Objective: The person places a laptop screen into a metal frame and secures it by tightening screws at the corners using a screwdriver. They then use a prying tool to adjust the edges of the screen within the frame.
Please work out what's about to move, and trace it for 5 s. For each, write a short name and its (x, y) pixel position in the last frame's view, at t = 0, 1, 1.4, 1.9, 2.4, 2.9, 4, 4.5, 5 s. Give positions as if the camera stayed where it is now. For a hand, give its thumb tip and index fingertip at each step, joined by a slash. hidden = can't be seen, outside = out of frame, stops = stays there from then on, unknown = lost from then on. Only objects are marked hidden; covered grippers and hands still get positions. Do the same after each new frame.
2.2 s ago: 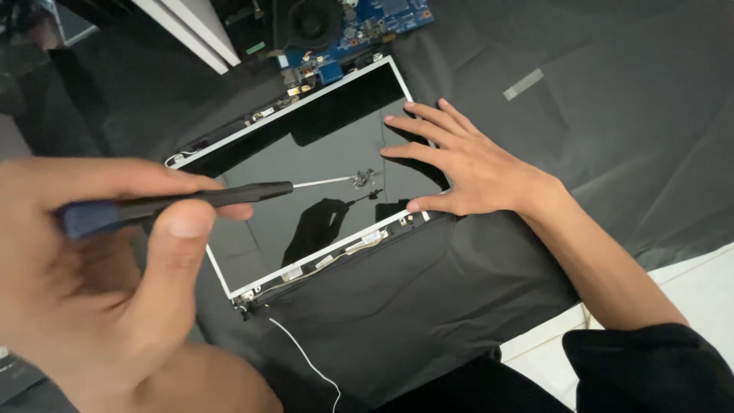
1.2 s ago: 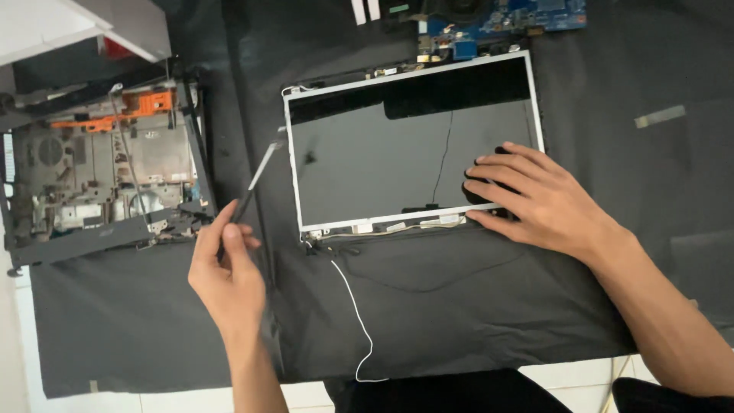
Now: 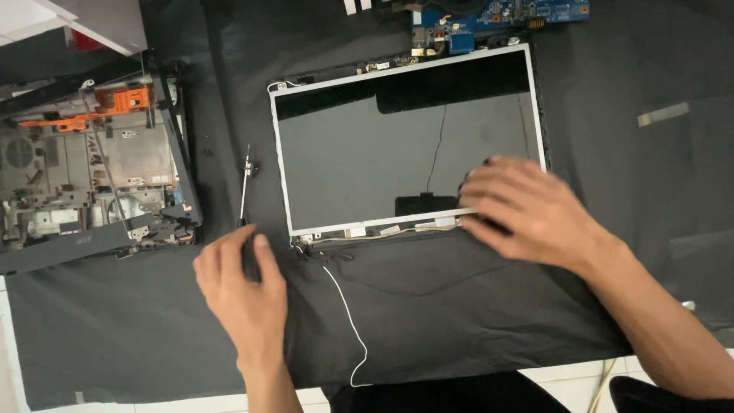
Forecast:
left hand: (259, 240)/(248, 228) (284, 200)/(280, 187) (295, 205)/(288, 187) (298, 211)/(292, 186) (331, 208)/(322, 186) (404, 213)/(410, 151) (381, 182)/(369, 130) (375, 183)/(367, 129) (285, 179)/(294, 140)
right hand: (467, 222)/(468, 201) (572, 130)/(574, 108) (574, 130)/(576, 109) (583, 127)/(583, 109) (525, 163)/(537, 128) (470, 246)/(451, 206) (565, 149)/(564, 123) (556, 150)/(562, 126) (556, 139)/(561, 120)

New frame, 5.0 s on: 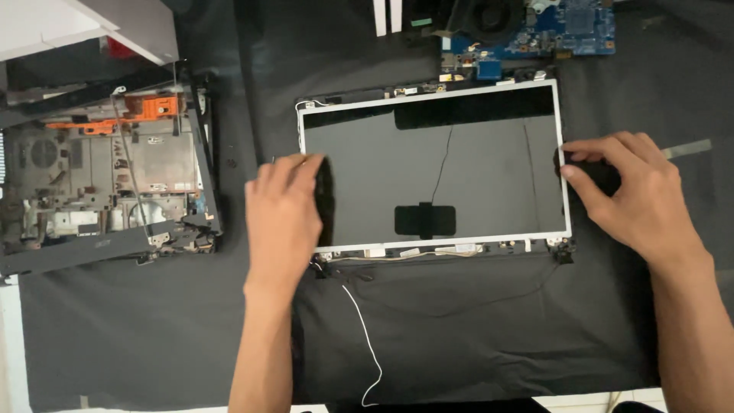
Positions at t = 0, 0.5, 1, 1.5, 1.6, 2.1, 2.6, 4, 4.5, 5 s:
thin metal hinge bracket: (186, 143) hidden hidden hidden hidden hidden hidden (188, 111) (487, 167) (525, 201)
left hand: (305, 193)/(317, 156) (309, 190)/(304, 168) (375, 214)/(357, 168) (403, 228)/(380, 162) (417, 247)/(394, 166) (423, 246)/(400, 166) (379, 190)/(368, 168) (192, 144)/(185, 139) (445, 202)/(434, 207) (499, 234)/(479, 242)
right hand: (569, 170)/(575, 152) (572, 169)/(578, 148) (574, 181)/(578, 150) (566, 237)/(568, 143) (565, 236)/(568, 144) (554, 237)/(560, 146) (528, 210)/(540, 140) (499, 209)/(497, 164) (559, 187)/(558, 145) (572, 167)/(558, 161)

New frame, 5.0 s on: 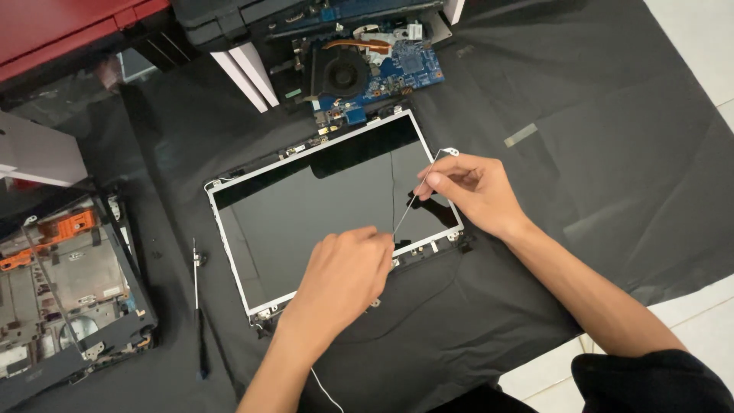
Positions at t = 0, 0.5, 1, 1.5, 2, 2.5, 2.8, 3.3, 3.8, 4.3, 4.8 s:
thin metal hinge bracket: (404, 216) (216, 226) (206, 234) (263, 191) (356, 176) (428, 169) (438, 169) (440, 167) (437, 173) stops
left hand: (386, 250)/(375, 262) (221, 236)/(213, 244) (197, 254)/(201, 264) (274, 209)/(278, 214) (375, 194)/(383, 197) (397, 162)/(398, 131) (420, 170)/(422, 138) (427, 181)/(431, 151) (422, 184)/(426, 156) (421, 184)/(426, 158) (446, 237)/(436, 162)
right hand: (431, 178)/(422, 177) (420, 181)/(414, 176) (418, 181)/(413, 175) (413, 195)/(407, 186) (409, 229)/(399, 216) (454, 200)/(453, 204) (461, 203)/(474, 209) (470, 211)/(485, 212) (460, 218)/(470, 217) (448, 206)/(457, 209) (457, 211)/(457, 208)

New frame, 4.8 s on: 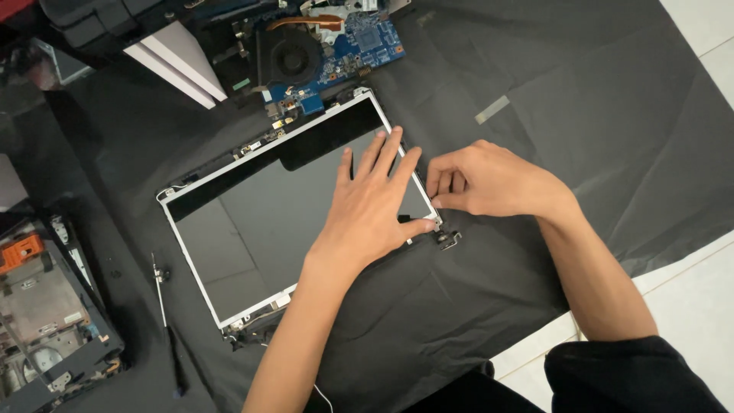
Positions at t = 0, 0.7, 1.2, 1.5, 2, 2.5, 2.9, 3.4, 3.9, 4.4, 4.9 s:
left hand: (431, 230)/(413, 150) (416, 195)/(407, 156) (392, 166)/(382, 119) (344, 131)/(351, 80) (347, 124)/(353, 93) (348, 115)/(356, 86) (347, 112)/(353, 104) (352, 107)/(349, 108) (347, 115)/(364, 101) (258, 193)/(242, 205) (177, 349)/(157, 361)
right hand: (441, 200)/(440, 197) (426, 183)/(420, 168) (413, 171)/(405, 146) (411, 169)/(400, 145) (412, 164)/(399, 139) (410, 162)/(396, 139) (409, 161)/(395, 138) (410, 158)/(396, 137) (397, 139)/(387, 111) (393, 141)/(381, 116) (385, 147)/(372, 119)

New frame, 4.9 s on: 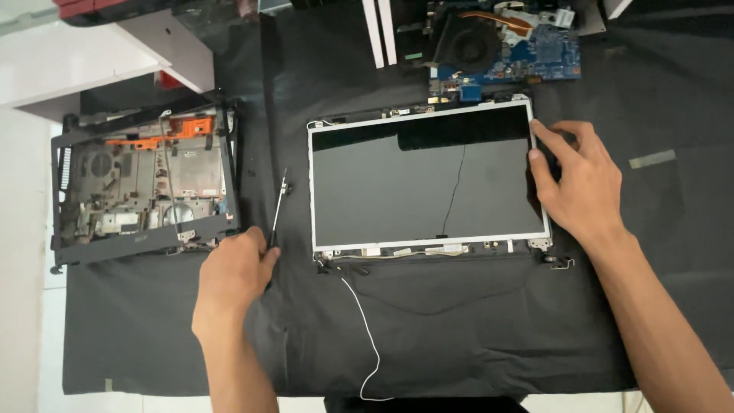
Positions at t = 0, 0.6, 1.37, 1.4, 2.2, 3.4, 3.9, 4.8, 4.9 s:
screwdriver with black and blue handle: (274, 231) (421, 157) (268, 122) (242, 120) (186, 113) (528, 115) (551, 105) (535, 112) (531, 110)
left hand: (277, 253)/(258, 255) (392, 170)/(382, 160) (283, 131)/(272, 117) (257, 129)/(246, 116) (181, 100)/(173, 106) (527, 100)/(513, 95) (532, 92)/(519, 84) (523, 99)/(509, 100) (519, 95)/(510, 93)
right hand: (533, 156)/(532, 126) (537, 162)/(569, 121) (531, 165)/(551, 131) (528, 164)/(546, 131) (534, 162)/(537, 147) (534, 184)/(537, 172) (572, 166)/(563, 171) (564, 169)/(563, 168) (563, 168)/(560, 169)

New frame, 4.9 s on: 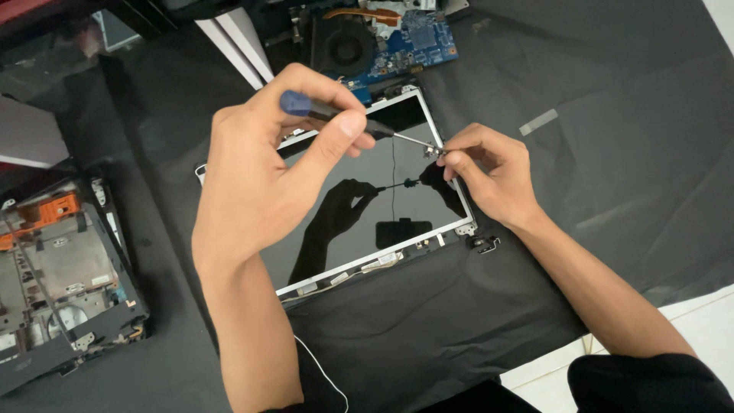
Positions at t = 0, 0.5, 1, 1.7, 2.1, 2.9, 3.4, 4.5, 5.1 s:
screwdriver with black and blue handle: (373, 127) (349, 138) (343, 135) (352, 138) (338, 120) (397, 52) (410, 61) hidden hidden
left hand: (358, 115)/(351, 112) (342, 123)/(334, 120) (329, 140)/(324, 121) (327, 125)/(315, 125) (328, 113)/(313, 107) (385, 36)/(372, 41) (397, 35)/(394, 7) (395, 36)/(409, 12) (392, 34)/(395, 14)
right hand: (447, 153)/(445, 154) (442, 151)/(442, 155) (454, 148)/(456, 142) (445, 156)/(444, 149) (439, 149)/(441, 131) (432, 157)/(429, 143) (429, 160)/(426, 140) stops

